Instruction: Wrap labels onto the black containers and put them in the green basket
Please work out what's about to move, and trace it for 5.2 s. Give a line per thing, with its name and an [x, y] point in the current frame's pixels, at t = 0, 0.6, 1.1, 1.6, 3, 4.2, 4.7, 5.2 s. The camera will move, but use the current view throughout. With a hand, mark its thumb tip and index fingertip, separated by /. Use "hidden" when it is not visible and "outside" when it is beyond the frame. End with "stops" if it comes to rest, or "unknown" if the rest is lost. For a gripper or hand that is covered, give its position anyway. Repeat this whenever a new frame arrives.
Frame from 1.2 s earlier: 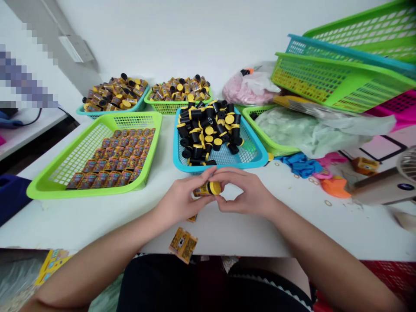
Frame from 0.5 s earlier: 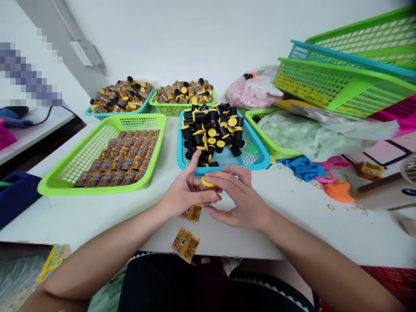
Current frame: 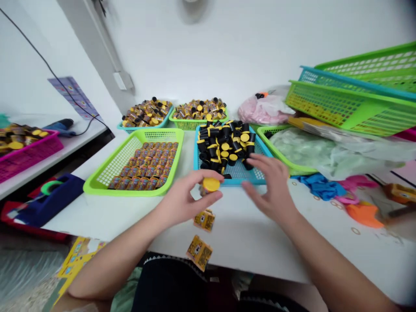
black container with yellow lid: hidden [241, 166] [272, 154] [280, 158] [278, 164] [235, 188] [225, 191] [218, 217]
small stack of yellow labels: [199, 252] [199, 252] [199, 252] hidden hidden [201, 219] stops
yellow printed label: hidden hidden hidden hidden hidden [221, 191] [225, 194] [216, 227]
left hand: [218, 194]/[219, 180] [179, 137]/[175, 136] [182, 151]/[188, 139] [189, 249]/[206, 240] unknown
right hand: [243, 182]/[246, 163] [249, 173]/[237, 164] [260, 157]/[270, 147] [284, 153]/[285, 147] [288, 159]/[275, 150] [239, 195]/[234, 182] [223, 213]/[227, 185] [216, 229]/[216, 209]

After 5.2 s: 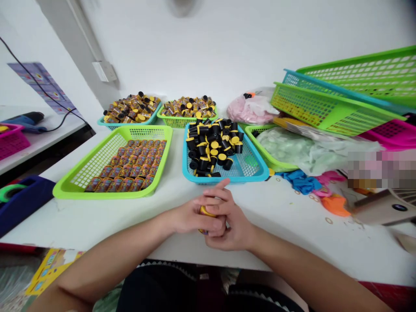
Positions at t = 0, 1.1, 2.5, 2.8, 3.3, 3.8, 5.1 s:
black container with yellow lid: [207, 217] [198, 204] [210, 200] [209, 201] [165, 152] hidden hidden
black container with yellow lid: hidden hidden hidden hidden hidden [242, 155] [239, 163]
left hand: [222, 225]/[227, 183] [214, 215]/[202, 153] [226, 214]/[208, 171] [222, 216]/[212, 175] [177, 160]/[170, 153] [163, 139]/[160, 137] [222, 186]/[211, 187]
right hand: [205, 229]/[205, 209] [201, 218]/[199, 209] [210, 214]/[214, 206] [209, 213]/[212, 204] [226, 154]/[226, 154] [234, 157]/[236, 153] [237, 167]/[245, 167]

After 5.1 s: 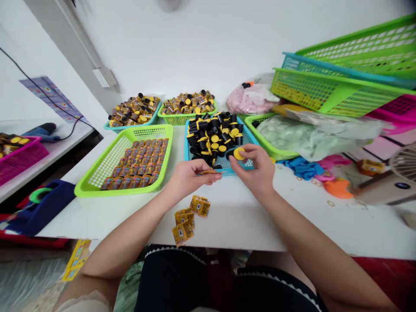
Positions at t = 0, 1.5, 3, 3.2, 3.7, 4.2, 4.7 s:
black container with yellow lid: [236, 154] [215, 180] [202, 189] [201, 182] [144, 126] hidden hidden
black container with yellow lid: hidden hidden hidden hidden hidden [231, 143] [234, 155]
yellow printed label: [208, 172] [207, 185] [201, 193] [198, 186] hidden hidden hidden
left hand: [220, 177]/[211, 179] [216, 189]/[203, 153] [215, 200]/[212, 168] [215, 192]/[206, 165] [155, 134]/[150, 131] [155, 136]/[152, 135] [176, 264]/[189, 249]
right hand: [234, 158]/[242, 158] [219, 182]/[211, 173] [204, 203]/[196, 191] [205, 198]/[200, 184] [213, 173]/[213, 173] [225, 144]/[223, 138] [232, 158]/[232, 150]

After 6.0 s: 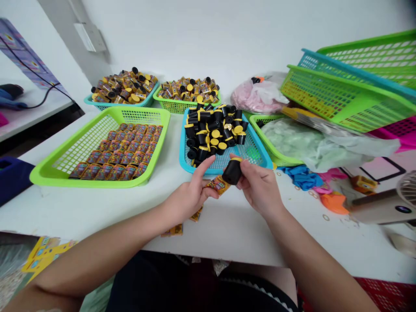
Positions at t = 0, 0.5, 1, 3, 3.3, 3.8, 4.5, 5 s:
black container with yellow lid: [233, 170] [218, 179] [218, 201] hidden hidden hidden hidden hidden
black container with yellow lid: hidden hidden hidden hidden [235, 145] [222, 172] [227, 172] [244, 166]
yellow printed label: [218, 185] [207, 185] [218, 205] hidden hidden hidden hidden hidden
yellow printed label: hidden hidden hidden hidden hidden [170, 249] [199, 207] [218, 180]
left hand: [211, 189]/[211, 158] [218, 189]/[206, 154] [219, 206]/[208, 156] [142, 124]/[139, 122] [141, 134]/[149, 125] [156, 267]/[173, 249] [186, 212]/[189, 215] [218, 180]/[222, 178]
right hand: [243, 162]/[241, 186] [225, 185]/[216, 170] [230, 192]/[214, 195] [198, 168]/[204, 153] [229, 149]/[231, 141] [220, 179]/[224, 168] [221, 183]/[225, 170] [254, 162]/[245, 154]

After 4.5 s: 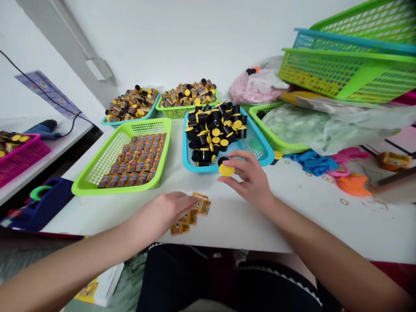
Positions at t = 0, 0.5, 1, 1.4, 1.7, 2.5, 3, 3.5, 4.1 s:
black container with yellow lid: [226, 167] [240, 159] [223, 173] [221, 182] [219, 183] [208, 175] [122, 127] hidden hidden
black container with yellow lid: hidden hidden hidden hidden hidden hidden hidden [228, 145] [245, 145]
yellow printed label: [205, 202] [219, 175] [210, 179] [211, 185] [212, 185] [204, 178] hidden hidden hidden
left hand: [193, 206]/[197, 209] [218, 175]/[224, 173] [218, 183]/[222, 167] [221, 194]/[218, 159] [219, 193]/[212, 158] [218, 182]/[203, 150] [137, 132]/[135, 129] [144, 133]/[141, 131] [176, 256]/[189, 236]
right hand: [221, 178]/[223, 165] [247, 155]/[240, 148] [226, 177]/[224, 165] [227, 191]/[221, 172] [223, 192]/[222, 177] [213, 190]/[208, 173] [202, 160]/[204, 148] [224, 150]/[225, 138] [241, 152]/[237, 146]

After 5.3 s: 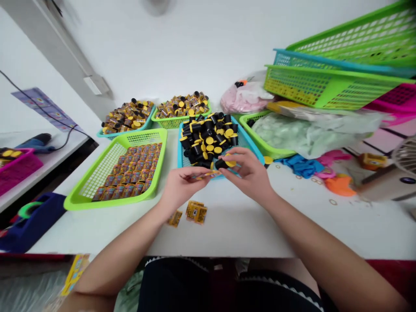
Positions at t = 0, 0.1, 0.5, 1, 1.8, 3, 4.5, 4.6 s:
black container with yellow lid: [224, 163] [223, 165] [228, 169] [217, 180] [206, 188] [198, 189] hidden hidden
yellow printed label: [209, 173] [204, 172] [211, 182] [203, 184] [202, 191] [196, 195] hidden hidden
left hand: [210, 178]/[209, 171] [208, 176]/[206, 172] [211, 183]/[213, 181] [213, 192]/[211, 176] [214, 197]/[191, 157] [206, 199]/[195, 175] [165, 211]/[172, 190] [182, 255]/[179, 221]
right hand: [223, 171]/[223, 161] [222, 172]/[223, 162] [231, 167]/[234, 160] [216, 186]/[221, 176] [212, 190]/[205, 185] [205, 200]/[198, 192] [226, 156]/[222, 147] [226, 157]/[221, 148]

